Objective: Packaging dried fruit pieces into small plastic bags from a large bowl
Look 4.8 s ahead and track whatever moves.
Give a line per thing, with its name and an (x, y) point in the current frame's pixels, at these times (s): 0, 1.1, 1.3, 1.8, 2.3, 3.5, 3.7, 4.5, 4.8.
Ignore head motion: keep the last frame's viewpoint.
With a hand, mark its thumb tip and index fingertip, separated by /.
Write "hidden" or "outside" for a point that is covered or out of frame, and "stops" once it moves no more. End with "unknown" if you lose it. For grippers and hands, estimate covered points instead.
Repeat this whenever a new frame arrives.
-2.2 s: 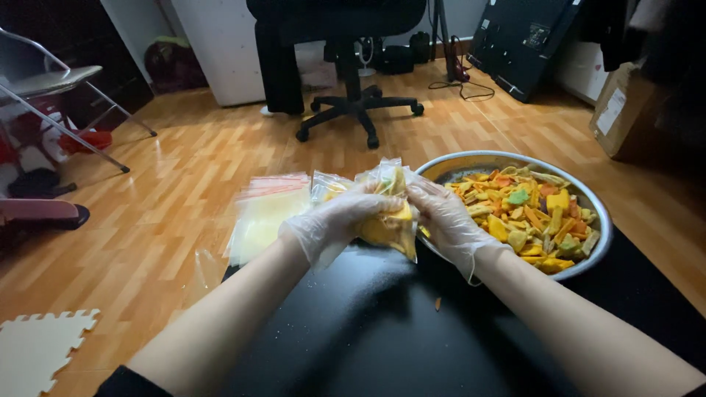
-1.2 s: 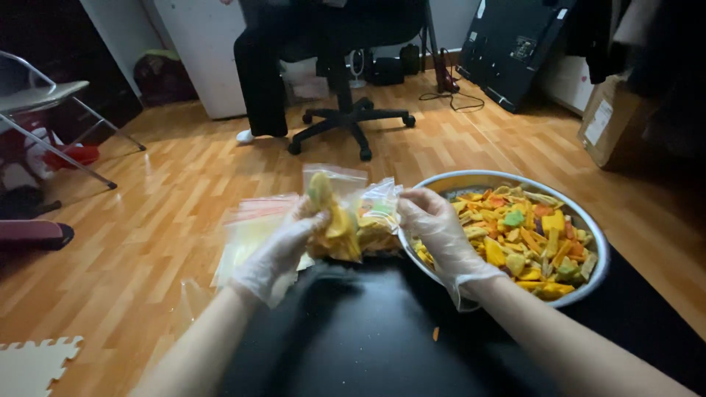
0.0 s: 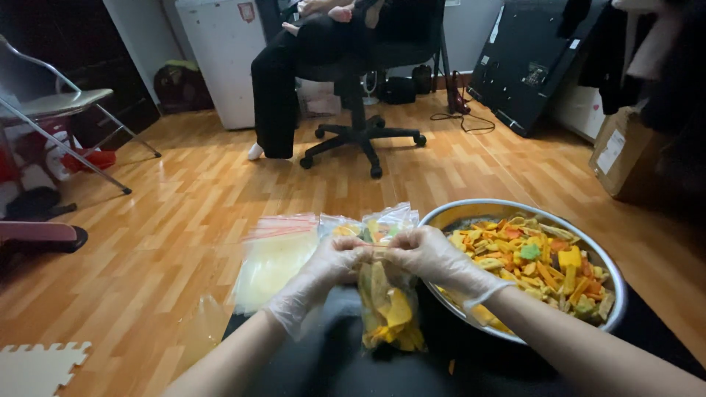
zip bag of mixed dried fruit chips: (389, 302) (395, 311) (392, 306) (392, 312) (389, 311) (355, 255) stops
left hand: (378, 257)/(377, 253) (368, 248)/(373, 250) (368, 247)/(365, 249) (372, 248)/(373, 254) (389, 270)/(378, 254) (339, 220)/(342, 232) (359, 224)/(343, 190) (285, 257)/(288, 240) (282, 250)/(279, 247)
right hand: (388, 258)/(384, 255) (383, 254)/(383, 252) (388, 253)/(389, 251) (398, 248)/(398, 246) (402, 249)/(404, 247) (433, 261)/(429, 255) (432, 262)/(427, 256) (430, 268)/(424, 262) (430, 269)/(424, 262)

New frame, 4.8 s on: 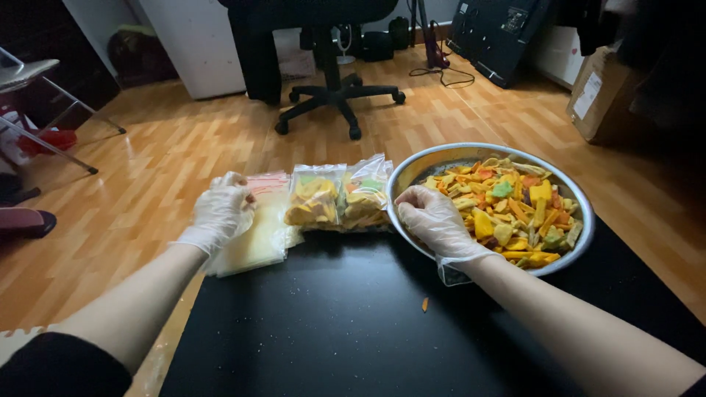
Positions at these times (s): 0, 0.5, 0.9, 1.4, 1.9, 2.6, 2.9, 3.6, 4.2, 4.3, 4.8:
clear zip bag with red seal: (256, 224) (184, 218) (300, 256) (330, 296) (358, 258) (352, 317) (347, 320) (356, 245) (363, 263) (363, 266) (302, 260)
left hand: (252, 208)/(247, 205) (194, 166)/(184, 171) (358, 270)/(361, 263) (352, 280)/(330, 267) (385, 262)/(355, 195) (382, 264)/(371, 191) (386, 256)/(380, 181) (324, 273)/(325, 203) (369, 256)/(354, 199) (370, 256)/(352, 217) (397, 276)/(364, 228)
right hand: (401, 209)/(395, 204) (404, 207)/(396, 205) (346, 229)/(341, 239) (365, 264)/(361, 254) (369, 249)/(361, 242) (361, 213)/(365, 223) (335, 244)/(352, 237) (383, 209)/(380, 200) (363, 202)/(360, 228) (363, 202)/(358, 230) (354, 174)/(328, 227)

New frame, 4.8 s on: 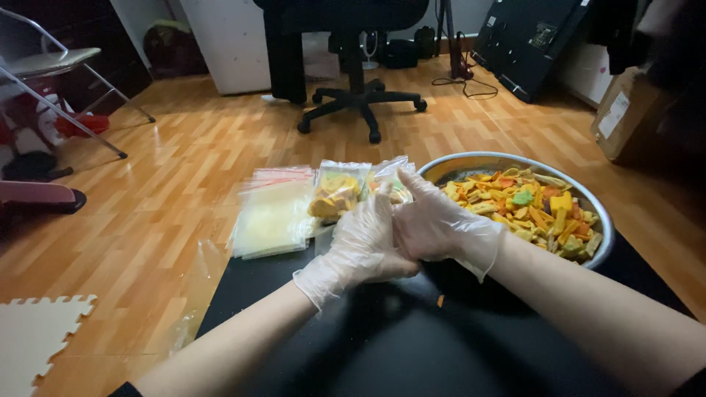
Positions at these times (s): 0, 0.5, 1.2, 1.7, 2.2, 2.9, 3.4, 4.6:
clear zip bag with red seal: (331, 240) (319, 237) (400, 235) (405, 233) (402, 230) (398, 224) (388, 221) (379, 245)
left hand: (419, 263)/(390, 217) (411, 258)/(387, 217) (411, 247)/(393, 213) (441, 243)/(409, 200) (439, 232)/(403, 195) (429, 241)/(400, 196) (405, 243)/(379, 199) (423, 229)/(394, 189)
right hand: (387, 164)/(358, 211) (388, 169)/(360, 209) (445, 189)/(467, 183) (472, 188)/(462, 175) (447, 223)/(447, 213) (412, 188)/(406, 181) (418, 325)/(403, 313) (434, 220)/(434, 205)

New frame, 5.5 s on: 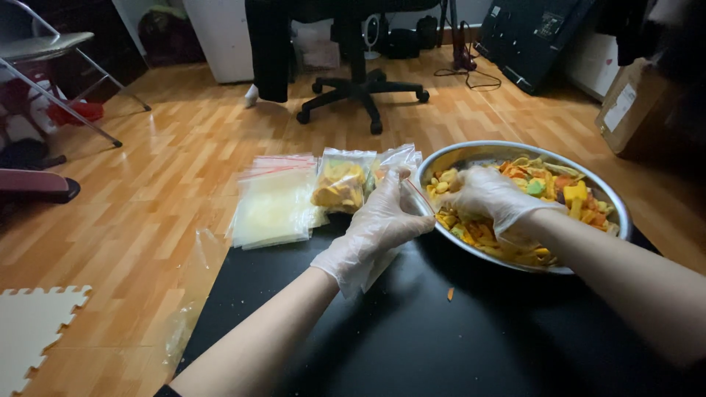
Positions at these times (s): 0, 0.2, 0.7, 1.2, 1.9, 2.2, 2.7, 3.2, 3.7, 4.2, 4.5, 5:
right hand: (436, 205)/(444, 194) (438, 207)/(443, 201) (433, 165)/(432, 168) (454, 193)/(450, 186) (442, 178)/(442, 179) (428, 171)/(428, 169) (443, 195)/(443, 191) (424, 178)/(420, 174) (437, 198)/(438, 191) (433, 181)/(438, 175) (439, 204)/(439, 193) (421, 182)/(418, 175)

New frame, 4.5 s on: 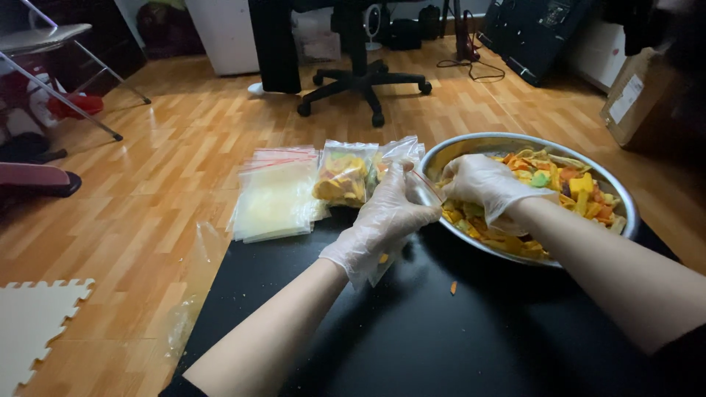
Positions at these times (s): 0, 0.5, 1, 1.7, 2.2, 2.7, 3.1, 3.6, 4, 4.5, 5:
handful of dried fruit pieces: hidden hidden hidden hidden hidden hidden (442, 189) (444, 146) (431, 147) (435, 144) hidden
left hand: (451, 199)/(421, 163) (453, 198)/(423, 162) (452, 197)/(423, 160) (450, 196)/(420, 160) (444, 191)/(418, 162) (441, 200)/(409, 163) (444, 189)/(414, 161) (450, 195)/(426, 163) (449, 199)/(428, 164) (449, 197)/(426, 159) (435, 186)/(419, 159)
right hand: (441, 198)/(441, 187) (424, 175)/(420, 169) (433, 164)/(435, 161) (451, 183)/(446, 173) (415, 165)/(407, 160) (440, 161)/(439, 158) (439, 206)/(430, 183) (439, 169)/(428, 154) (412, 169)/(409, 159) (410, 158)/(407, 156) (402, 154)/(401, 164)

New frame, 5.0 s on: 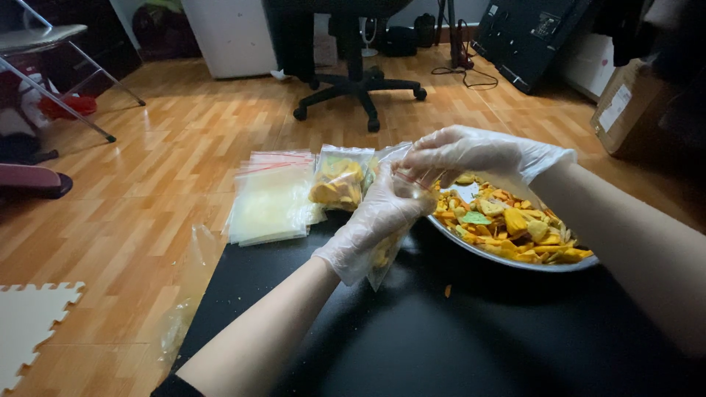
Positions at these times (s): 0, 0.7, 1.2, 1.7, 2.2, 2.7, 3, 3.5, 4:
clear zip bag with red seal: (393, 234) (392, 235) (394, 233) (392, 233) (394, 231) (404, 197) (395, 199) (406, 228) (406, 218)
handful of dried fruit pieces: hidden (436, 191) (429, 145) (418, 162) hidden hidden hidden hidden hidden
left hand: (432, 190)/(417, 163) (445, 207)/(417, 170) (447, 209)/(421, 168) (448, 206)/(422, 167) (423, 184)/(401, 154) (423, 217)/(420, 184) (406, 195)/(402, 179) (407, 183)/(415, 188) (416, 228)/(417, 215)
right hand: (400, 159)/(399, 168) (435, 205)/(430, 189) (426, 156)/(424, 145) (409, 172)/(407, 173) (434, 211)/(417, 191) (390, 143)/(404, 154) (410, 169)/(410, 162) (399, 168)/(395, 181) (428, 176)/(427, 170)

